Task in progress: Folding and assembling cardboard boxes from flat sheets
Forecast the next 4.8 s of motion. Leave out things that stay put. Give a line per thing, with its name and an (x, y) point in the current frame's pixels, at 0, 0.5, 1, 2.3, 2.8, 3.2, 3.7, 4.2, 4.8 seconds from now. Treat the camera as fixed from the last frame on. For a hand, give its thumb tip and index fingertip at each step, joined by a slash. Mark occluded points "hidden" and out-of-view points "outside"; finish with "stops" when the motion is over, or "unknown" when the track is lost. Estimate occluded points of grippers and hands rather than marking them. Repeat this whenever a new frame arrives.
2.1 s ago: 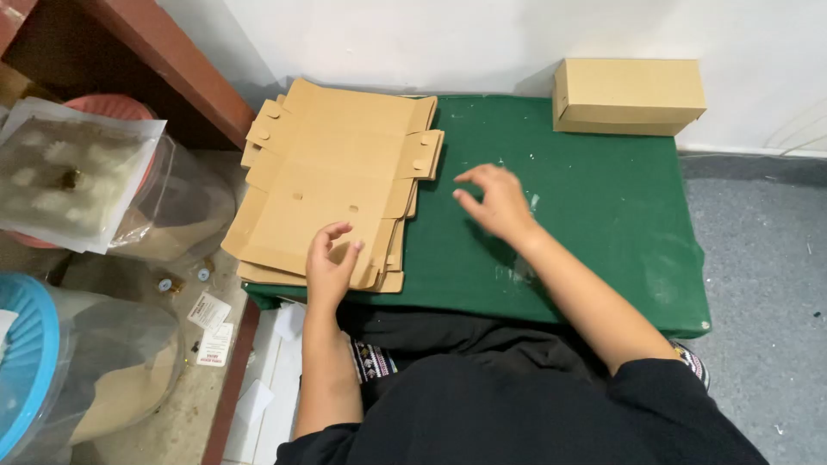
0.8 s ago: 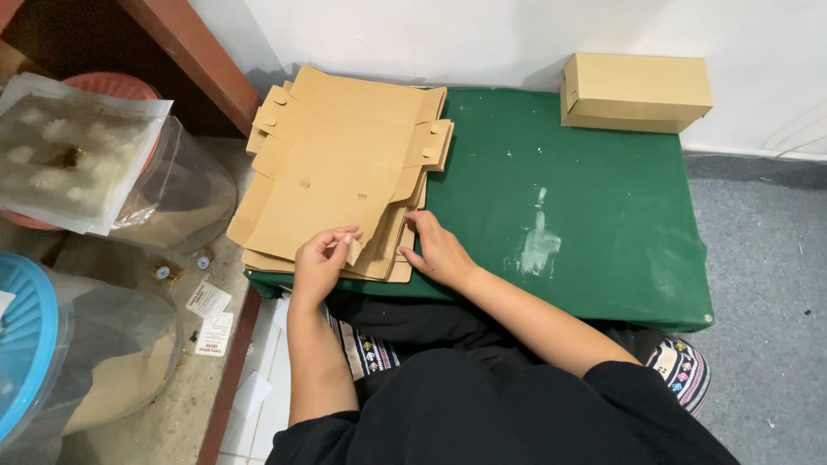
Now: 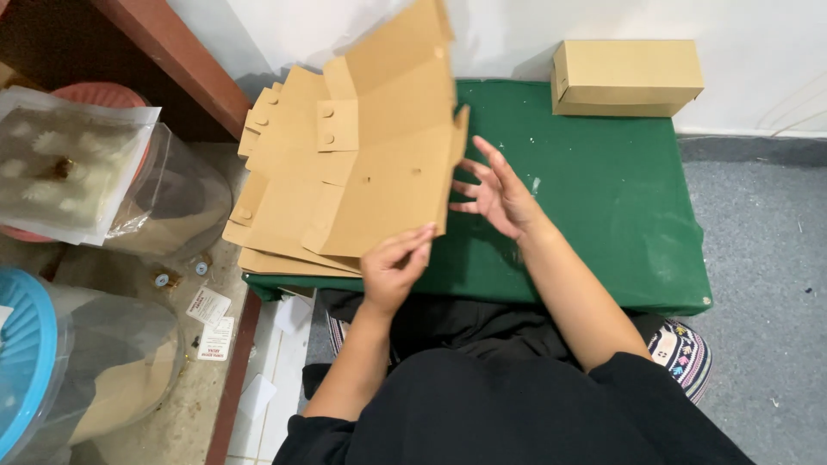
flat brown cardboard box blank: (385, 149) (529, 155) (568, 185) stops
left hand: (431, 248)/(433, 237) (508, 285)/(517, 269) (491, 275)/(494, 247) (486, 251)/(485, 252) (483, 247)/(477, 247) (485, 245)/(477, 248) (490, 251)/(480, 245) (532, 289)/(553, 265) (529, 281)/(549, 266)
right hand: (498, 155)/(473, 138) (600, 192)/(627, 143) (634, 207)/(703, 165) (615, 266)/(623, 270) (620, 266)/(636, 275) (633, 275)/(640, 274) (624, 273)/(633, 271) (620, 273)/(628, 272) (552, 289)/(552, 246)

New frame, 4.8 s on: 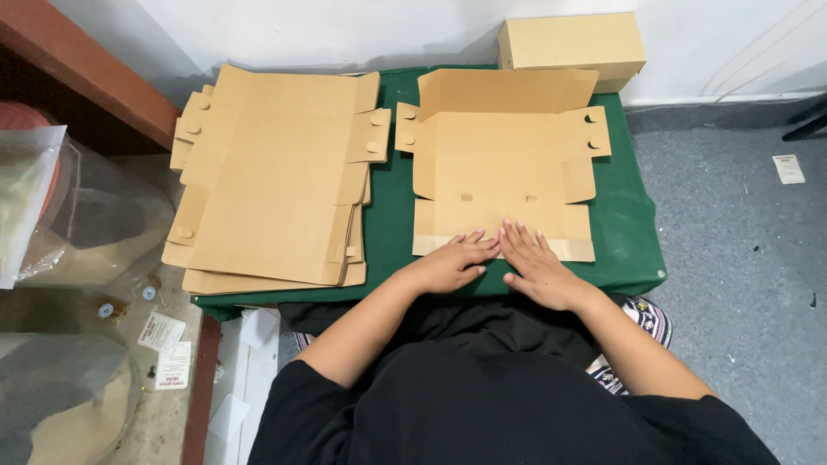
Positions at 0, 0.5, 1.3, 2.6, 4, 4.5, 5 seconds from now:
flat brown cardboard box blank: (501, 168) (498, 174) (505, 203) (505, 202) (504, 196) stops
left hand: (480, 271)/(499, 254) (467, 261)/(480, 239) (425, 249)/(429, 243) (450, 243)/(431, 194) (460, 260)/(481, 245) (467, 263)/(477, 253) (484, 262)/(476, 212)
right hand: (502, 277)/(499, 233) (528, 272)/(527, 224) (606, 248)/(625, 237) (563, 237)/(589, 215) (530, 271)/(524, 246) (529, 269)/(520, 252) (497, 267)/(502, 240)

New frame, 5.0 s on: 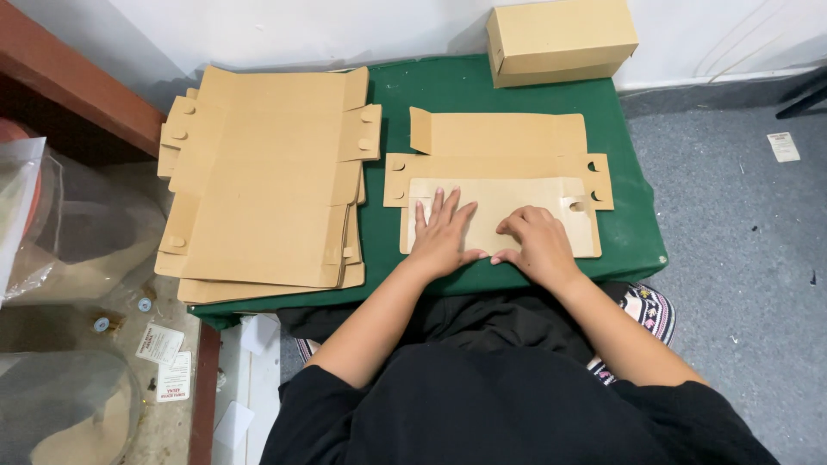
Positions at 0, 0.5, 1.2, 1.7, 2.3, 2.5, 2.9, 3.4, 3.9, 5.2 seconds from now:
flat brown cardboard box blank: (499, 186) (499, 185) (498, 185) (501, 189) (515, 205) (510, 199) (494, 188) (488, 200) stops
left hand: (483, 256)/(473, 206) (483, 251)/(473, 202) (474, 257)/(454, 195) (424, 242)/(383, 190) (404, 229)/(403, 217) (415, 210)/(405, 195) (417, 190)/(400, 172) (447, 214)/(442, 184) (466, 238)/(464, 208) (473, 246)/(462, 210)
right hand: (497, 261)/(501, 233) (520, 261)/(521, 218) (538, 258)/(572, 198) (560, 240)/(594, 202) (604, 232)/(616, 200) (586, 205)/(616, 182) (554, 180)/(592, 144) (549, 183)/(584, 151) (523, 221)/(522, 210) (486, 256)/(488, 205)

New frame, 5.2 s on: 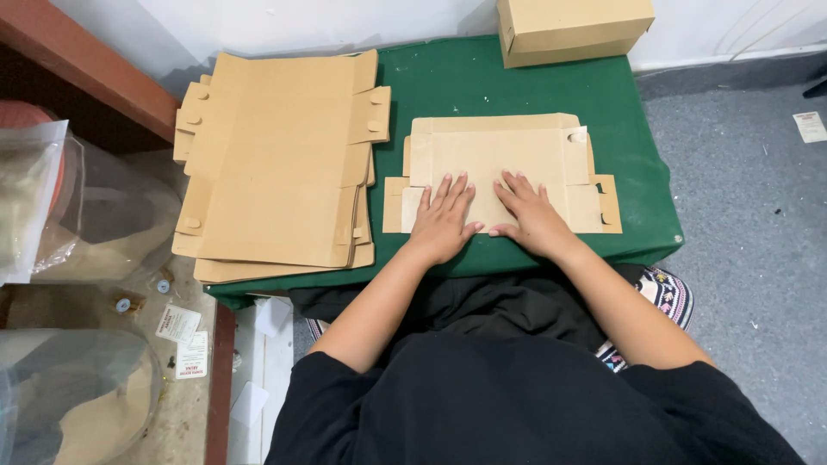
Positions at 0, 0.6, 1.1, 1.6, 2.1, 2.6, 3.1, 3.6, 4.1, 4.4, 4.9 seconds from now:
flat brown cardboard box blank: (499, 176) (498, 179) (496, 180) (495, 178) (509, 182) (517, 175) (521, 158) (508, 133) (497, 138) stops
left hand: (480, 225)/(469, 189) (455, 234)/(466, 192) (453, 237)/(454, 175) (449, 232)/(405, 182) (433, 203)/(414, 167) (424, 220)/(428, 177) (412, 186)/(402, 145) (413, 139)/(403, 112) (446, 164)/(432, 124) (490, 193)/(476, 163) (483, 199)/(477, 164)
right hand: (493, 235)/(495, 184) (539, 239)/(545, 177) (545, 238)/(575, 166) (544, 232)/(584, 180) (576, 203)/(591, 178) (614, 198)/(604, 183) (606, 168)/(618, 142) (589, 113)/(604, 96) (550, 119)/(575, 116) (552, 125)/(595, 71) (481, 210)/(498, 160)

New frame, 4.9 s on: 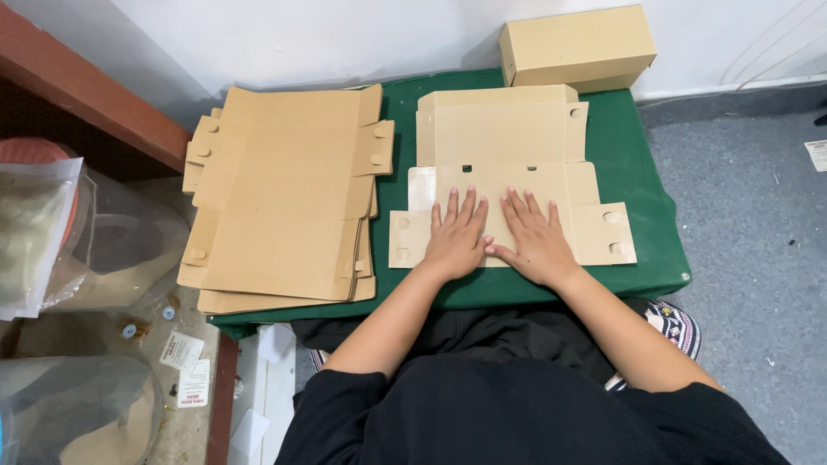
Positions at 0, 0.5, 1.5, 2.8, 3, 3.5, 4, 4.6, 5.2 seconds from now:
flat brown cardboard box blank: (503, 181) (504, 180) (501, 180) (496, 185) (497, 186) (496, 195) (499, 208) (516, 232) (517, 238)
left hand: (489, 238)/(483, 202) (496, 269)/(489, 207) (493, 265)/(483, 210) (456, 269)/(481, 217) (457, 267)/(458, 213) (446, 268)/(416, 216) (427, 249)/(412, 205) (426, 256)/(433, 250) (417, 224)/(417, 207)
right hand: (487, 249)/(504, 199) (500, 272)/(504, 204) (504, 264)/(515, 218) (540, 270)/(511, 215) (539, 268)/(531, 222) (555, 270)/(575, 214) (603, 235)/(627, 204) (646, 245)/(661, 222) (642, 253)/(645, 224)

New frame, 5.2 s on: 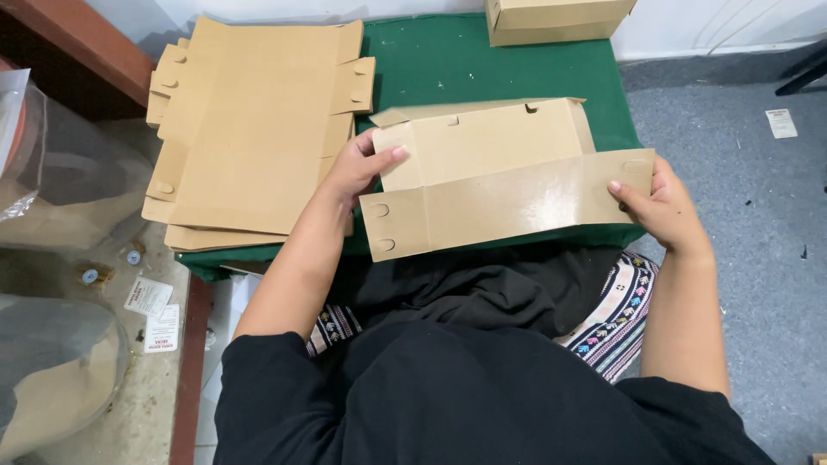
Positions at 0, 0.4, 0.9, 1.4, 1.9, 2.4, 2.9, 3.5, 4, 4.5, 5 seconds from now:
flat brown cardboard box blank: (498, 174) (500, 137) (492, 111) (498, 115) (484, 122) (487, 122) (530, 153) (490, 157) (476, 126) (499, 124) (498, 129)
left hand: (397, 156)/(398, 141) (402, 142)/(378, 143) (393, 113)/(368, 118) (422, 82)/(393, 86) (472, 217)/(469, 141) (482, 251)/(486, 182) (477, 230)/(501, 232) (364, 132)/(372, 113) (386, 157)/(384, 145) (389, 154)/(374, 122) (408, 238)/(409, 184)
right hand: (618, 190)/(622, 162) (616, 259)/(621, 149) (606, 195)/(668, 118) (592, 173)/(633, 107) (580, 171)/(619, 118) (590, 177)/(606, 145) (687, 174)/(702, 147) (625, 172)/(642, 110) (666, 149)/(606, 120) (620, 169)/(643, 131) (538, 180)/(549, 146)

